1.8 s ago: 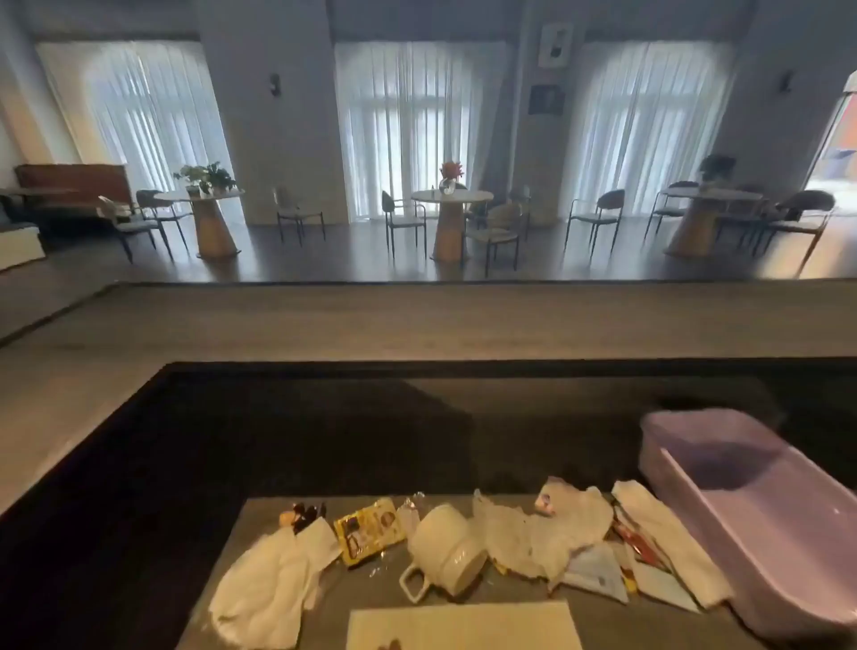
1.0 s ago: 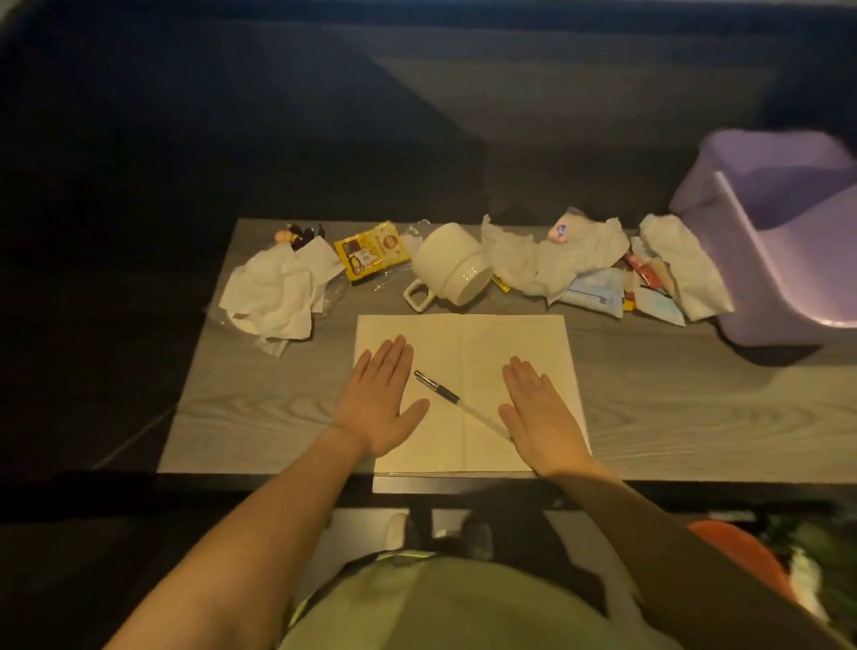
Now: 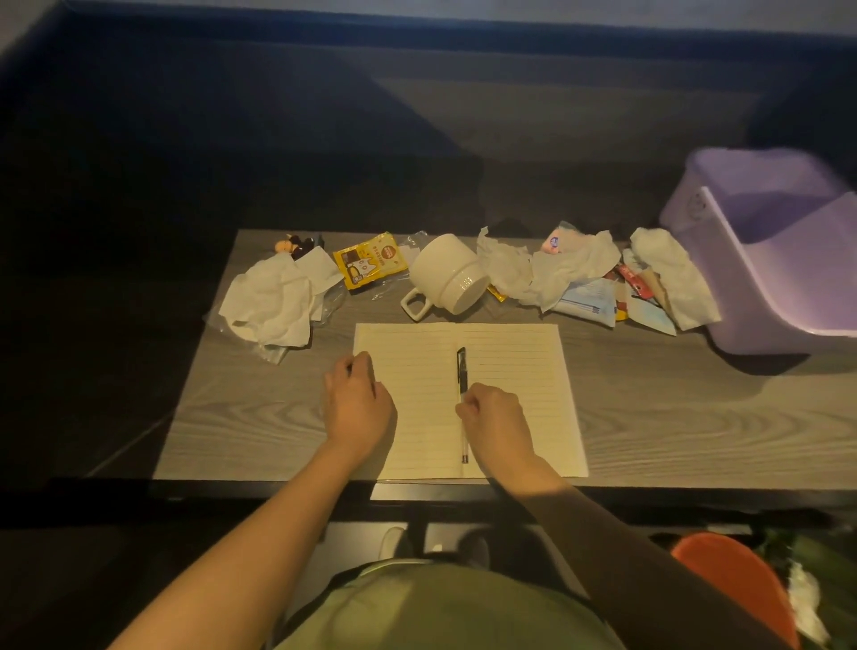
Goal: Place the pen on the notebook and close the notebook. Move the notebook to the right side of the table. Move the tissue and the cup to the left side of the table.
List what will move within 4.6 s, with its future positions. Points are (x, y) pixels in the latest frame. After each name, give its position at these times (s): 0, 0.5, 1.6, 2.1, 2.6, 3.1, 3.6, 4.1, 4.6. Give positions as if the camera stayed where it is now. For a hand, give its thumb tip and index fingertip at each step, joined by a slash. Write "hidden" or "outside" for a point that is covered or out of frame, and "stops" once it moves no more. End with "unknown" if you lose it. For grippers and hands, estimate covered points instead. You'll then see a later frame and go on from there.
notebook with cartoon cover: (462, 399) (477, 398) (567, 395) (696, 415) (699, 382) stops
long white tissue: (674, 276) (674, 276) (674, 276) (674, 276) (660, 259) (648, 265) (511, 290) (635, 268) (557, 209)
left hand: (372, 382)/(364, 357) (409, 328)/(439, 346) (519, 398)/(506, 384) (632, 424)/(628, 424) (598, 341)/(600, 353) (580, 354)/(591, 359) (547, 294)/(565, 297) (441, 312)/(448, 308) (412, 296)/(407, 287)
right hand: (464, 398)/(463, 408) (469, 410)/(477, 438) (585, 421)/(586, 408) (702, 432)/(715, 417) (692, 304)/(691, 283) (671, 297)/(671, 285) (569, 304)/(554, 297) (648, 287)/(654, 265) (415, 285)/(449, 230)

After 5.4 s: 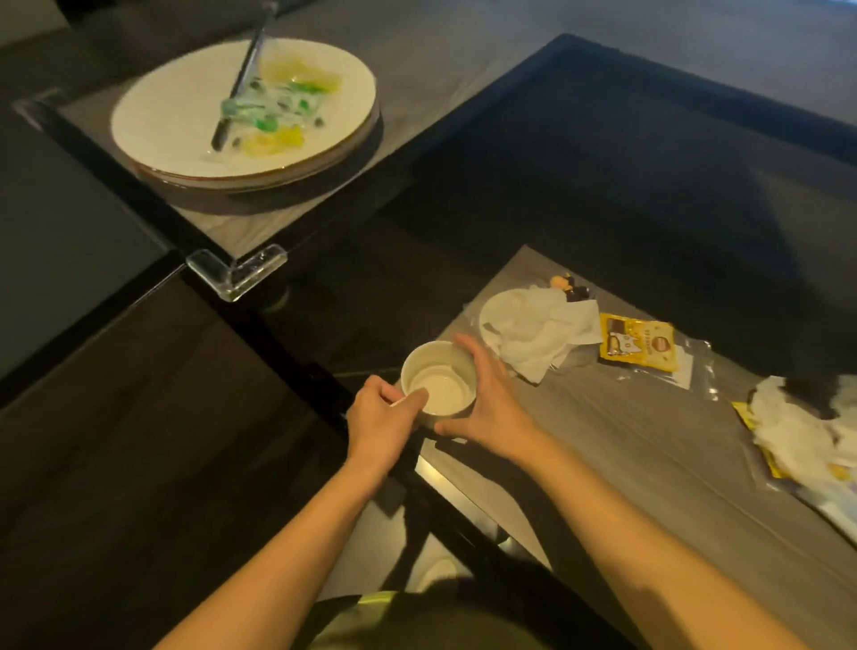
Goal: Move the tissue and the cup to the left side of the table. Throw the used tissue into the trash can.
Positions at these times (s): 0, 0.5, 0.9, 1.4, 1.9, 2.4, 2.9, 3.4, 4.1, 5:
large crumpled white tissue: (538, 328) (538, 328) (531, 324) (550, 335) (700, 416) (711, 436) (712, 457) (678, 421) (738, 506) outside
long white tissue: outside outside outside outside outside outside outside outside (769, 453) outside
crumpled white tissue: (793, 432) (793, 432) (793, 432) (793, 432) (793, 432) (833, 424) (759, 416) (698, 388) hidden hidden
crumpled white tissue: (844, 432) (844, 432) (844, 432) (844, 432) (844, 432) outside (735, 383) (664, 355) hidden hidden
left hand: (426, 388)/(407, 397) (435, 390)/(406, 403) (457, 313)/(447, 306) (527, 318)/(526, 289) (718, 388)/(754, 392) (752, 410)/(759, 412) (765, 428)/(787, 441) (733, 379)/(718, 376) (804, 485)/(829, 479) outside
right hand: (426, 426)/(450, 334) (431, 431)/(449, 330) (531, 353)/(535, 314) (570, 338)/(556, 323) (747, 418)/(775, 383) (851, 453)/(835, 431) (772, 447)/(764, 433) (812, 412)/(807, 397) (770, 493)/(813, 468) outside

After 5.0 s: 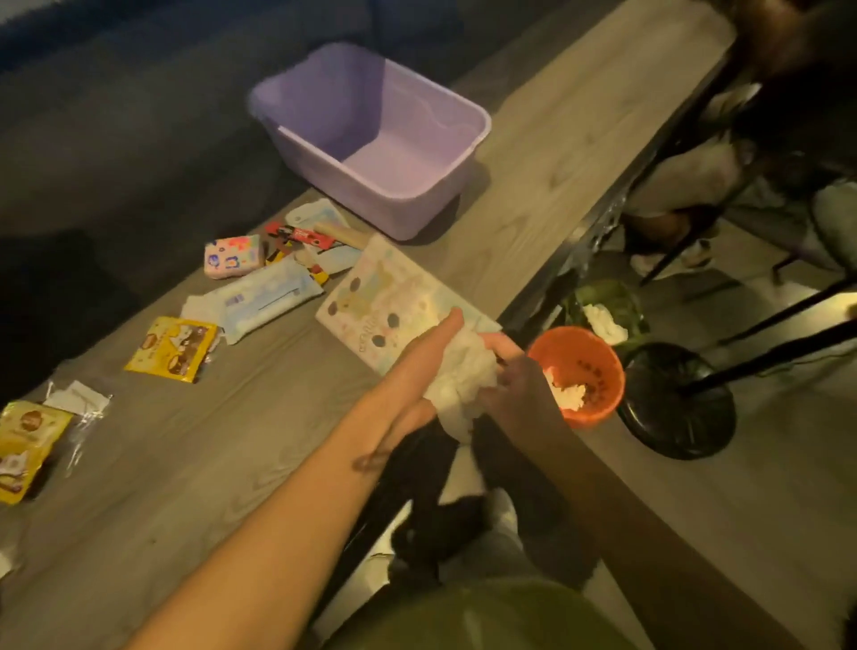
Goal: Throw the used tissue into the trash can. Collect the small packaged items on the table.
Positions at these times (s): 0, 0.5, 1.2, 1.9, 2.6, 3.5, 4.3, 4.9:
large crumpled white tissue: (458, 391) (642, 376) (577, 376) (641, 317) hidden hidden hidden hidden
long white tissue: (465, 369) (658, 347) (587, 363) (640, 313) hidden hidden hidden hidden
pale blue wet wipes pack: (261, 296) (261, 296) (261, 296) (261, 296) (255, 298) (145, 474) (149, 471) (158, 539)
yellow cartoon packet: (173, 348) (173, 348) (173, 348) (173, 348) (173, 348) (168, 348) (151, 464) (150, 527)
clear bag of white pads: hidden hidden hidden hidden (179, 310) (179, 310) (191, 324) (27, 525)
left hand: (460, 313)/(490, 349) (655, 314)/(649, 331) (572, 345)/(582, 351) (599, 222)/(616, 213) (184, 392)/(189, 374) (93, 449)/(132, 430) (122, 454)/(148, 434) (67, 498)/(109, 477)
right hand: (456, 385)/(454, 347) (659, 358)/(665, 333) (581, 385)/(586, 372) (618, 214)/(612, 213) (265, 325)/(239, 281) (165, 388)/(147, 350) (201, 364)/(196, 336) (15, 513)/(27, 500)

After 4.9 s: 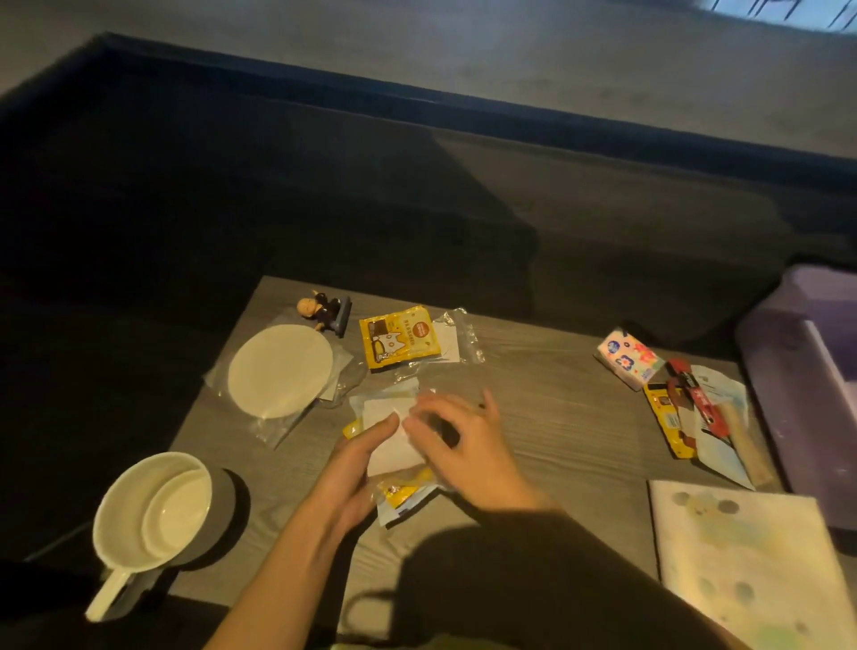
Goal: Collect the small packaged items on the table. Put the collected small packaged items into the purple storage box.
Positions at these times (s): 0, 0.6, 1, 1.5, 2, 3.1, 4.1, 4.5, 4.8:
pale blue wet wipes pack: (399, 503) (369, 500) (331, 430) (350, 586) (367, 543) outside outside stops
yellow cartoon packet: (399, 338) (373, 354) (320, 486) (329, 521) (305, 516) hidden hidden hidden hidden
yellow cartoon packet: (402, 485) (375, 468) (361, 534) (350, 570) hidden hidden hidden hidden hidden
clear bag of white pads: (396, 432) (343, 438) (328, 551) hidden hidden hidden hidden hidden hidden
round white pad in clear wrapper: (280, 370) (280, 370) (280, 370) (287, 371) (346, 442) outside outside stops
red stick sachet: (699, 398) (699, 398) (699, 398) (699, 398) (699, 398) (699, 398) (697, 380) (690, 424) (677, 352)
left hand: (403, 419)/(411, 416) (333, 412)/(357, 403) (334, 477)/(358, 454) (325, 524)/(342, 491) (331, 448)/(357, 431) outside (587, 390)/(607, 398) (622, 387)/(643, 398) (665, 387)/(663, 388)
right hand: (402, 419)/(399, 404) (395, 372)/(381, 348) (317, 471)/(322, 475) (319, 410)/(286, 384) (363, 501)/(335, 461) outside (716, 432)/(729, 397) (725, 423)/(735, 401) (697, 388)/(695, 386)

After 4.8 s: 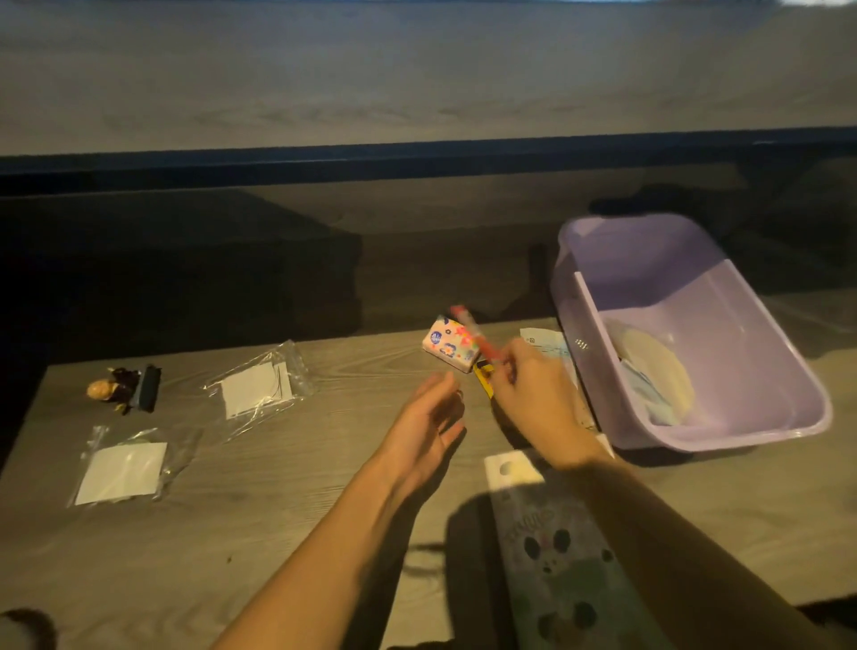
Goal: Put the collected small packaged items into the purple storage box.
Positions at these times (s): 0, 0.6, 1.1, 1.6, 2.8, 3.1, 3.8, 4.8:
yellow cartoon packet: (485, 379) (485, 379) (485, 379) (485, 379) (485, 379) (503, 380) (408, 429) (519, 362)
red stick sachet: (475, 334) (400, 417) (399, 425) (396, 426) hidden hidden hidden hidden
brown paper stick sachet: (584, 409) (493, 422) (424, 431) (422, 439) hidden hidden hidden hidden
flat white and blue packet: (549, 348) (549, 348) (549, 348) (534, 351) (405, 425) (399, 443) (403, 455) (503, 350)
small red loop-handled tool: (507, 368) (507, 368) (507, 368) (507, 368) (386, 445) (374, 437) (373, 435) (484, 340)
pink pocket tissue pack: (451, 343) (451, 343) (451, 343) (451, 343) (451, 343) (451, 343) (451, 343) (554, 341)
left hand: (458, 376)/(464, 374) (411, 400)/(417, 380) (409, 396)/(433, 397) (411, 398)/(432, 396) (384, 399)/(425, 406) (388, 415)/(408, 413) (410, 433)/(421, 413) (538, 353)/(547, 339)
right hand: (495, 365)/(494, 362) (532, 383)/(528, 349) (475, 394)/(479, 372) (545, 371)/(544, 350) (389, 454)/(388, 419) (478, 407)/(502, 369) (427, 400)/(426, 394) (539, 360)/(553, 328)

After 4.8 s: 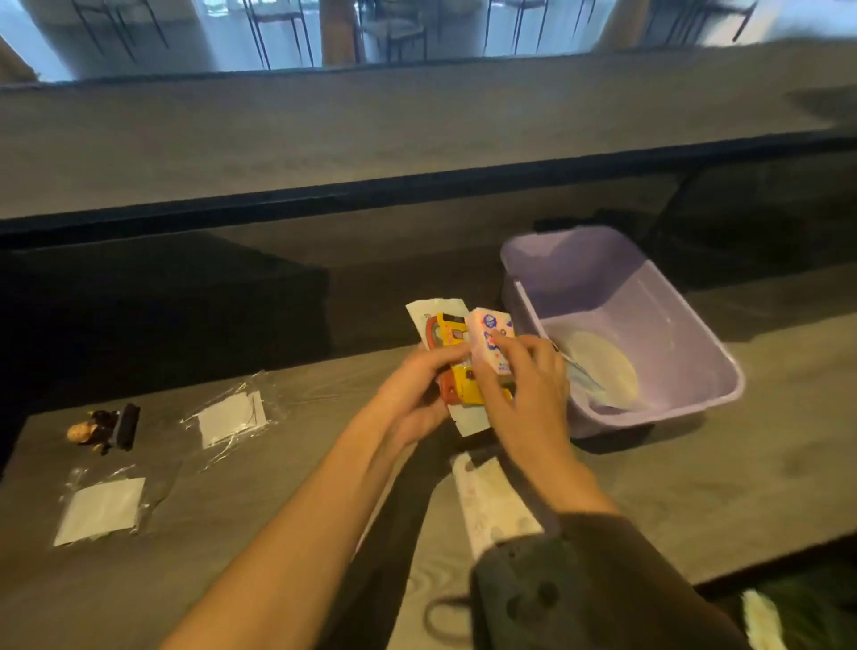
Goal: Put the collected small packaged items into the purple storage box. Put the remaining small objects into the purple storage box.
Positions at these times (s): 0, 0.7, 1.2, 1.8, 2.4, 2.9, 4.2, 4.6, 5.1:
yellow cartoon packet: (455, 359) (658, 372) (631, 381) hidden hidden hidden hidden hidden hidden
clear bag of white pads: (232, 418) (232, 418) (232, 418) (235, 416) (144, 453) outside (139, 530) (138, 576) (181, 582)
clear bag of white pads: (102, 509) (102, 509) (102, 509) (102, 509) (102, 509) (145, 477) (126, 516) (122, 555) (179, 558)
flat white and blue packet: (443, 351) (622, 374) (607, 375) hidden hidden hidden hidden hidden hidden
pink pocket tissue pack: (491, 340) (582, 375) (648, 401) hidden hidden hidden hidden hidden hidden
small figurine on black base: (103, 429) (103, 429) (103, 429) (103, 429) (103, 429) (103, 429) (136, 445) (138, 450) (167, 509)
left hand: (475, 351)/(481, 338) (650, 315)/(647, 325) (404, 353)/(418, 352) (91, 468)/(113, 456) (92, 453)/(136, 443) outside/(21, 498) (86, 509)/(98, 494) (81, 547)/(87, 533) (104, 529)/(163, 512)
right hand: (476, 357)/(489, 330) (661, 384)/(642, 382) (460, 373)/(451, 371) (226, 450)/(206, 410) (145, 440)/(134, 433) (105, 537)/(88, 503) (150, 457)/(146, 449) (154, 493)/(119, 447) (174, 508)/(169, 505)

